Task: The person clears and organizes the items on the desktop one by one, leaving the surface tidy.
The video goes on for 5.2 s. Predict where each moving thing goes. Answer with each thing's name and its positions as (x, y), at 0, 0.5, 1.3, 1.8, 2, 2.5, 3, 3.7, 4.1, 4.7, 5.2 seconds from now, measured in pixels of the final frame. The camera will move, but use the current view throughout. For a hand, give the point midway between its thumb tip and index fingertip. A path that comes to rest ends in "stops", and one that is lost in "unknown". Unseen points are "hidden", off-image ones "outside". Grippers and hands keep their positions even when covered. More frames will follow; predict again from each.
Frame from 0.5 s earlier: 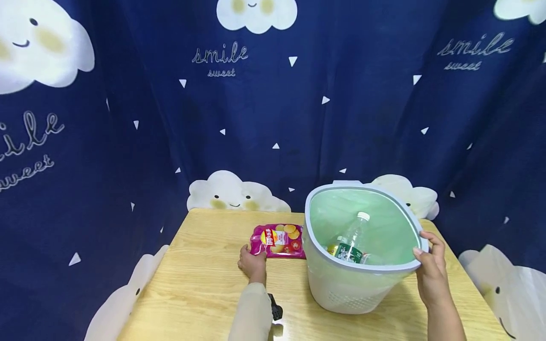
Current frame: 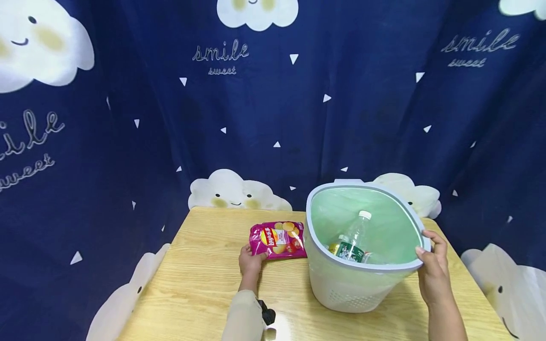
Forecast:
magenta Lay's chip bag: (278, 240) (273, 241) (270, 239) (267, 237) (267, 235) (263, 225) (257, 219) (260, 213) (260, 204) (257, 190) (265, 178)
left hand: (261, 249) (254, 248) (249, 248) (243, 247) (241, 246) (242, 240) (239, 237) (241, 228) (242, 220) (239, 198) (247, 179)

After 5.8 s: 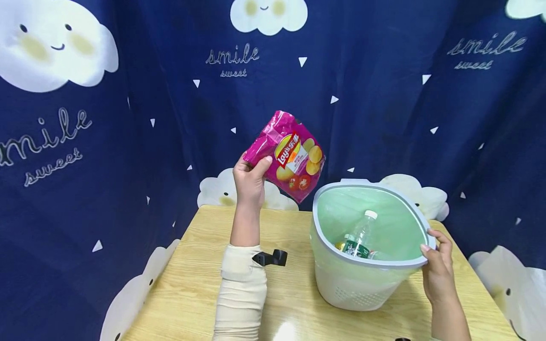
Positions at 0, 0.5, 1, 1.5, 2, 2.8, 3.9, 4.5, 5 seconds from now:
magenta Lay's chip bag: (287, 155) (322, 150) (340, 172) (346, 189) (346, 198) (346, 202) (350, 212) (347, 216) (347, 219)
left hand: (270, 151) (301, 142) (328, 155) (342, 171) (346, 177) (347, 173) (352, 188) (351, 206) (355, 197)

